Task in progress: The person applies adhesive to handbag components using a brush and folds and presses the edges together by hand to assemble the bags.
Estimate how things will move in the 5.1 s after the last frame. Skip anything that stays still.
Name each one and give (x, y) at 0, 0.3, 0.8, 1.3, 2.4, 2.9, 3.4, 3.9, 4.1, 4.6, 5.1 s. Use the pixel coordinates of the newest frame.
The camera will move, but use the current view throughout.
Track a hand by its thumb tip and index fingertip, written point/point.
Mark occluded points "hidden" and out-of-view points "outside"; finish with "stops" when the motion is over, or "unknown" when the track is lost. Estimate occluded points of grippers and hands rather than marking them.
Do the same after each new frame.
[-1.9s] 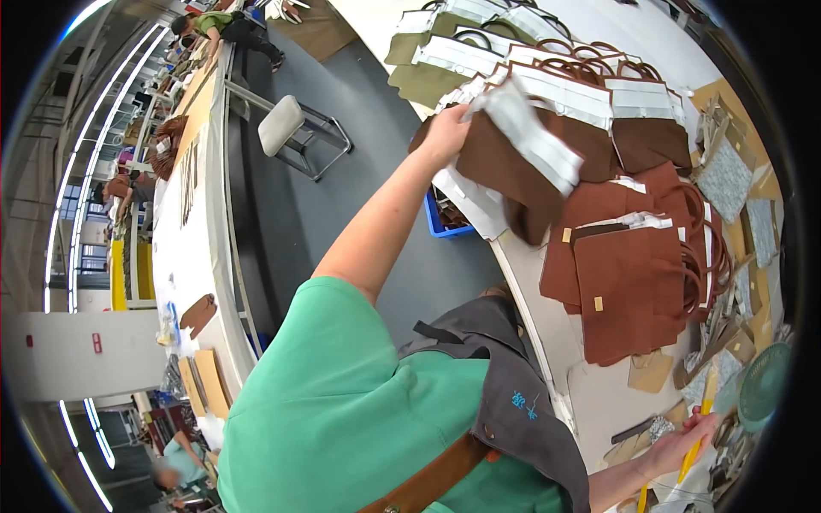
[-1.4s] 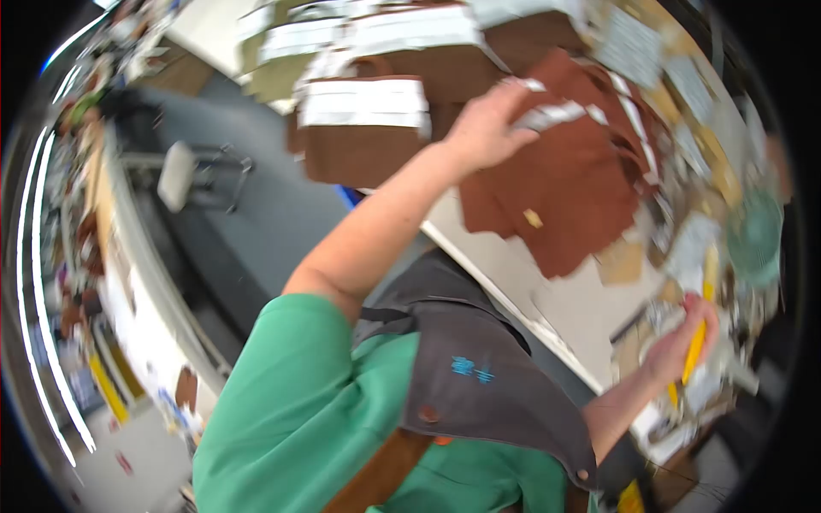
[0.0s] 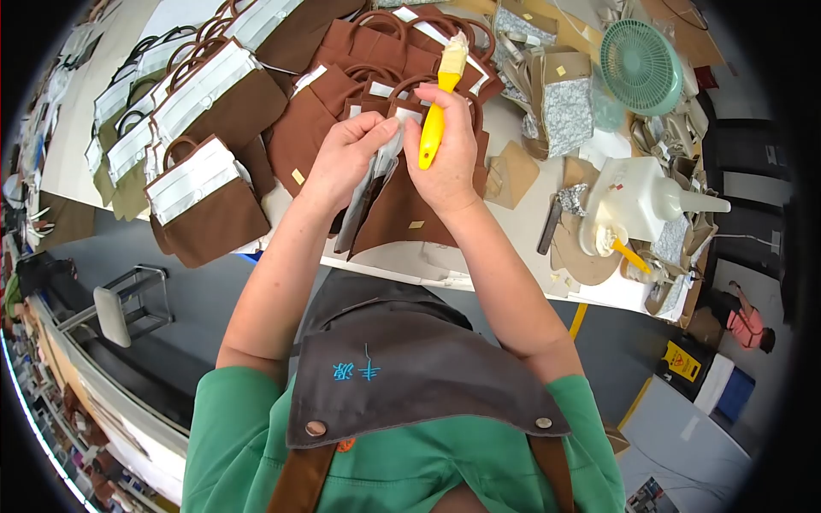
yellow glue brush: (440, 103) (511, 138) (669, 229) (571, 244) (542, 259) (565, 238) (554, 279) (553, 278) (543, 271) (538, 259) (478, 216)
medium brown handbag panel: (400, 199) (434, 207) (545, 269) (466, 231) (465, 228) (482, 224) (482, 224) (481, 227) (477, 226) (479, 229) (493, 234)
large brown handbag panel: (362, 192) (393, 164) stops
left hand: (393, 122)/(394, 140) (343, 107)/(344, 120) (504, 212)/(506, 188) (435, 204)/(431, 193) (483, 289)/(511, 249) (519, 222)/(513, 222) (522, 210)/(519, 215) (520, 217)/(516, 219) (516, 224)/(510, 226) (416, 214)/(413, 206) (453, 225)/(447, 226)
right hand: (412, 122)/(428, 95) (488, 164)/(495, 132) (636, 283)/(675, 252) (547, 247)/(564, 237) (508, 261)/(538, 251) (537, 239)/(563, 230) (549, 262)/(545, 270) (546, 261)/(544, 268) (544, 258)/(540, 264) (508, 260)/(532, 251) (434, 251)/(469, 214)

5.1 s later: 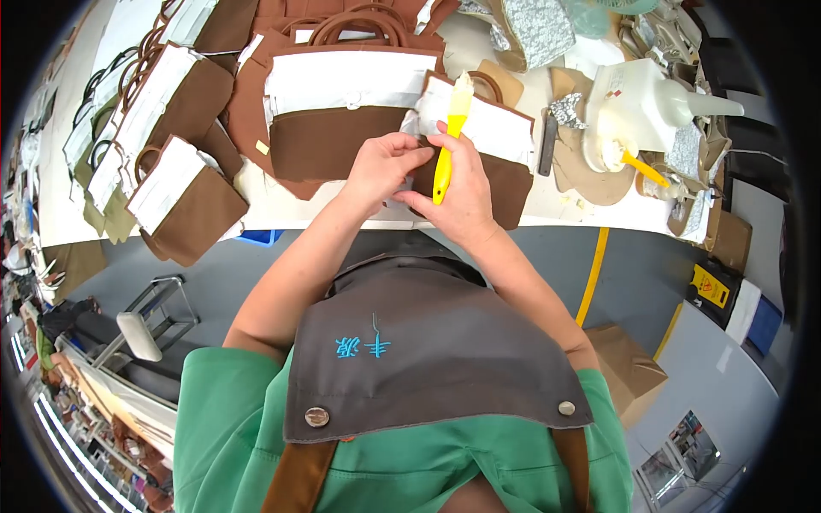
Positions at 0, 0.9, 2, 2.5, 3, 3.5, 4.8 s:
yellow glue brush: (450, 139) (589, 126) (608, 145) (626, 136) (576, 148) (566, 164) (445, 73)
medium brown handbag panel: (475, 156) (493, 172) (512, 178) (212, 32) (180, 81) stops
large brown handbag panel: (346, 113) (346, 113) (346, 113) (346, 113) (350, 112) (356, 113) (276, 138)
left hand: (428, 156)/(424, 159) (519, 139)/(510, 126) (526, 136)/(519, 125) (140, 53)/(148, 45) (292, 101)/(256, 72) (317, 105)/(308, 100) (311, 45)/(309, 13)
right hand: (410, 188)/(438, 138) (551, 135)/(578, 107) (604, 115)/(595, 141) (640, 120)/(616, 139) (561, 134)/(558, 139) (551, 155)/(548, 154) (424, 64)/(429, 66)

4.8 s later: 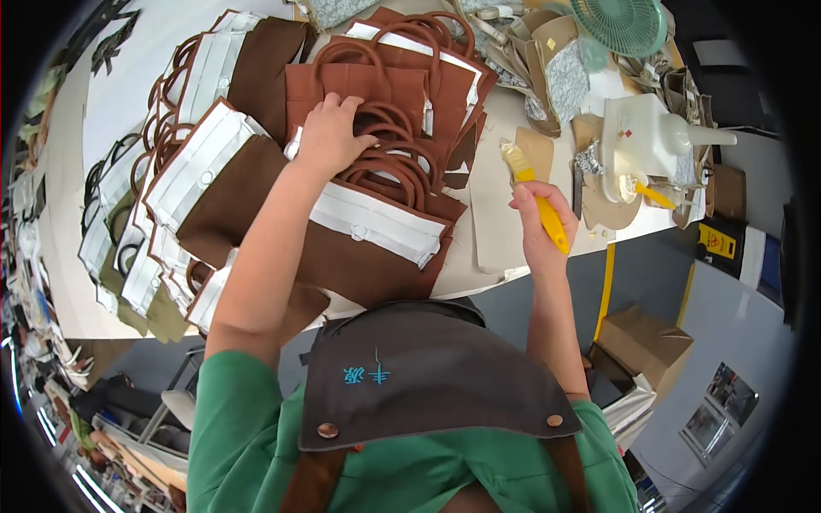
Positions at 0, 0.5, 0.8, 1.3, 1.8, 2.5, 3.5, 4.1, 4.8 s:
yellow glue brush: (536, 199) (483, 198) (473, 213) (505, 196) (569, 180) (588, 248) (609, 265) (613, 269) (610, 282)
large brown handbag panel: (359, 244) (359, 282) (361, 284) (372, 256) (450, 212) stops
stack of reddish-brown handbag panels: (378, 192) (367, 222) (368, 223) (389, 197) (430, 167) stops
left hand: (370, 140)/(359, 102) (335, 205)/(349, 165) (335, 199)/(340, 162) (370, 135)/(359, 125) (386, 136)/(377, 119) (468, 273)/(465, 233) outside/(640, 508) outside/(627, 512) outside
right hand: (518, 190)/(519, 188) (441, 237)/(471, 188) (428, 266)/(463, 203) (463, 227)/(495, 197) (532, 194)/(553, 180) (565, 262)/(578, 247) (587, 278)/(601, 261) (591, 278)/(604, 263) (587, 292)/(601, 278)

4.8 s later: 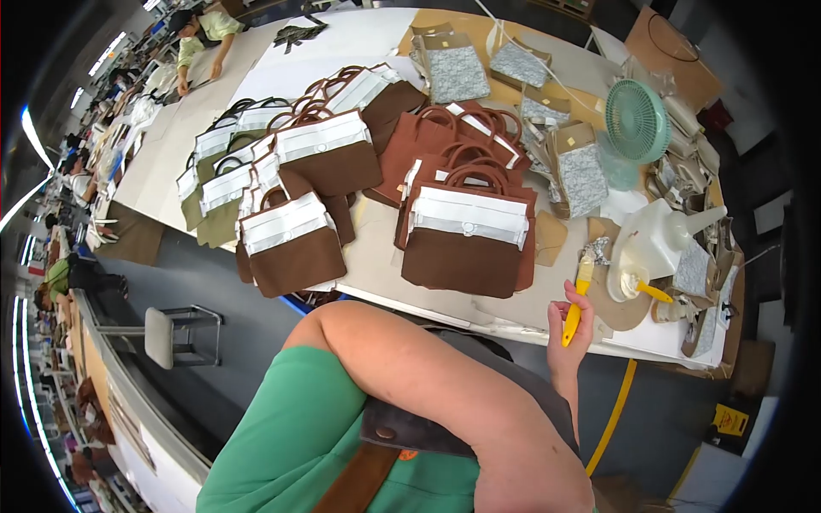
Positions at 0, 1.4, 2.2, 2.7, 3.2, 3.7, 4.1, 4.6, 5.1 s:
yellow glue brush: (577, 300) (472, 226) (499, 226) (513, 246) (525, 241) (588, 279) (660, 332) (652, 285) (656, 289)
left hand: outside (39, 330)/(13, 280) unknown
right hand: (554, 307)/(568, 293) (450, 240)/(462, 222) (471, 242)/(484, 226) (495, 251)/(502, 240) (520, 241)/(518, 224) (586, 272)/(589, 272) (661, 322)/(658, 321) (640, 276)/(642, 277) (647, 282)/(649, 285)

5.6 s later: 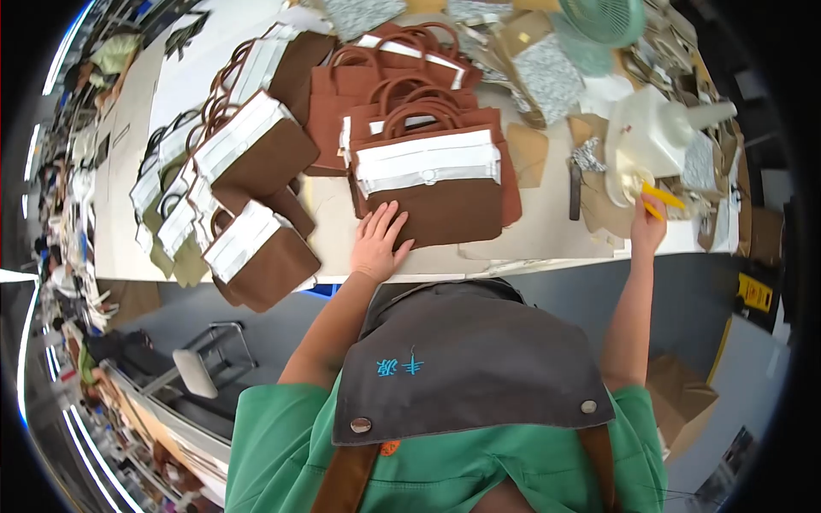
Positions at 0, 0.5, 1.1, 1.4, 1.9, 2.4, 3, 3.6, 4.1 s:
yellow glue brush: (645, 203) (659, 217) (518, 164) (506, 159) (539, 198) (511, 152) (475, 121) (472, 84) (478, 71)
large brown handbag panel: (430, 185) (430, 185) (434, 189) (440, 190) (441, 233) (410, 144) (399, 142) (381, 137) (383, 124)
left hand: (410, 242)/(405, 215) (371, 204)/(353, 187) (387, 189)/(382, 177) (401, 195)/(402, 186) (407, 228)/(410, 218) (361, 138)/(365, 141) (363, 135)/(347, 121) (398, 126)/(407, 114) (387, 92)/(405, 90)
right hand: (639, 197)/(643, 193) (653, 212)/(656, 203) (493, 171)/(508, 145) (479, 169)/(495, 141) (513, 201)/(537, 179) (480, 165)/(500, 139) (444, 148)/(461, 112) (432, 112)/(455, 67) (454, 82)/(462, 62)

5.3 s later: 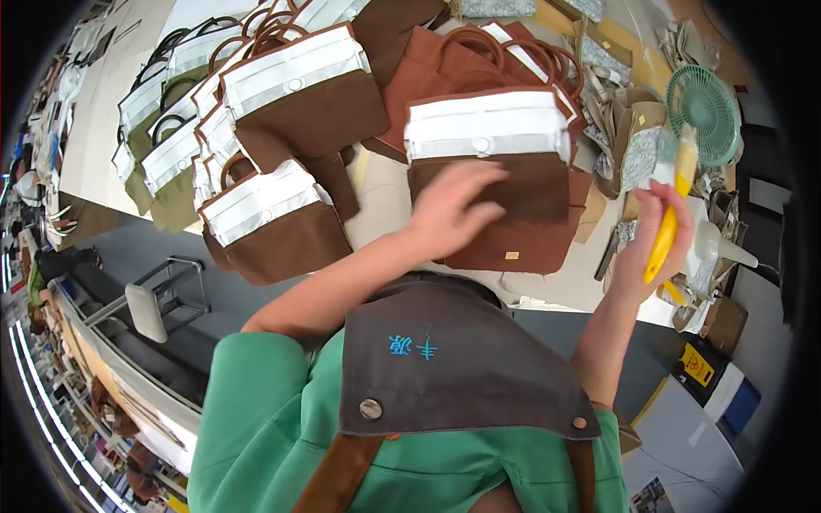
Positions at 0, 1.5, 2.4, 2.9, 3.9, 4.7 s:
yellow glue brush: (672, 208) (515, 141) (556, 126) (587, 162) (641, 192) (537, 191)
large brown handbag panel: (488, 156) (445, 197) (485, 210) (473, 196) (303, 47) (303, 47)
left hand: (493, 207)/(491, 171) (447, 149)/(438, 134) (496, 165)/(489, 133) (507, 154)/(507, 133) (406, 129)/(409, 118) (517, 196)/(517, 205)
right hand: (645, 197)/(661, 189) (472, 164)/(498, 131) (514, 145)/(539, 112) (565, 134)/(565, 165) (627, 184)/(633, 178) (486, 217)/(529, 186)

